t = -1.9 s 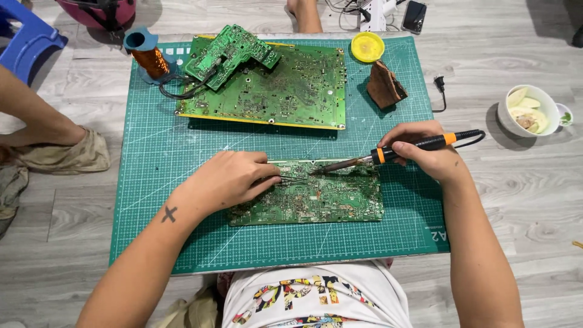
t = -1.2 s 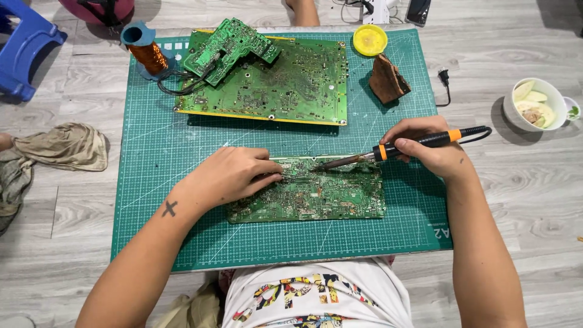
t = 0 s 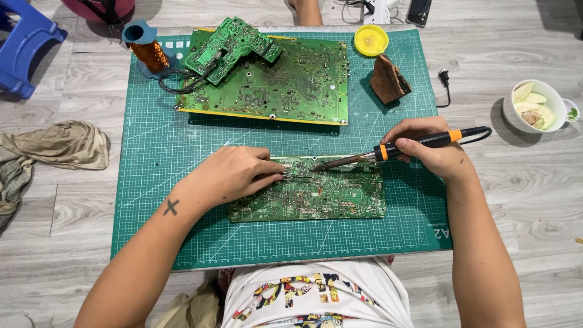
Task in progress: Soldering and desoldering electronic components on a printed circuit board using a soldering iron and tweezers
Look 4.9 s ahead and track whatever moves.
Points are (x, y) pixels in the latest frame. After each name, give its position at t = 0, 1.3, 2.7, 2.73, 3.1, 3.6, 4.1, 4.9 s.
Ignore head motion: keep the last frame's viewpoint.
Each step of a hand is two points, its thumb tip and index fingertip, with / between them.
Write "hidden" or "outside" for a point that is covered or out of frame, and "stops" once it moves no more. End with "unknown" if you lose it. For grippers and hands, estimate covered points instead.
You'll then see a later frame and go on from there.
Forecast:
black and orange soldering iron: (388, 151) (391, 151) (390, 152) (390, 152) (391, 150) (388, 150) (389, 152) (385, 135)
right hand: (399, 140)/(388, 139) (403, 139)/(391, 139) (403, 138)/(392, 143) (403, 138)/(392, 143) (403, 145)/(391, 141) (399, 144)/(388, 141) (400, 146)/(388, 142) (390, 126)/(400, 138)

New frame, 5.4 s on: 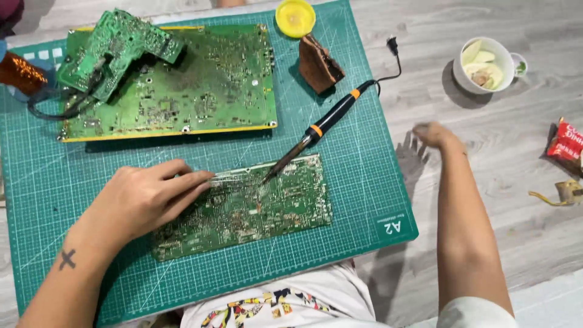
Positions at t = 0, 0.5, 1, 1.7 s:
black and orange soldering iron: (320, 128) (320, 128) (318, 126) (308, 134)
left hand: (199, 185)/(206, 174) (201, 186)/(207, 177) (204, 188)/(206, 185) (208, 191)/(208, 187)
right hand: (415, 138)/(418, 137) (411, 100)/(407, 113) (341, 127)/(329, 110) (317, 114)/(356, 93)

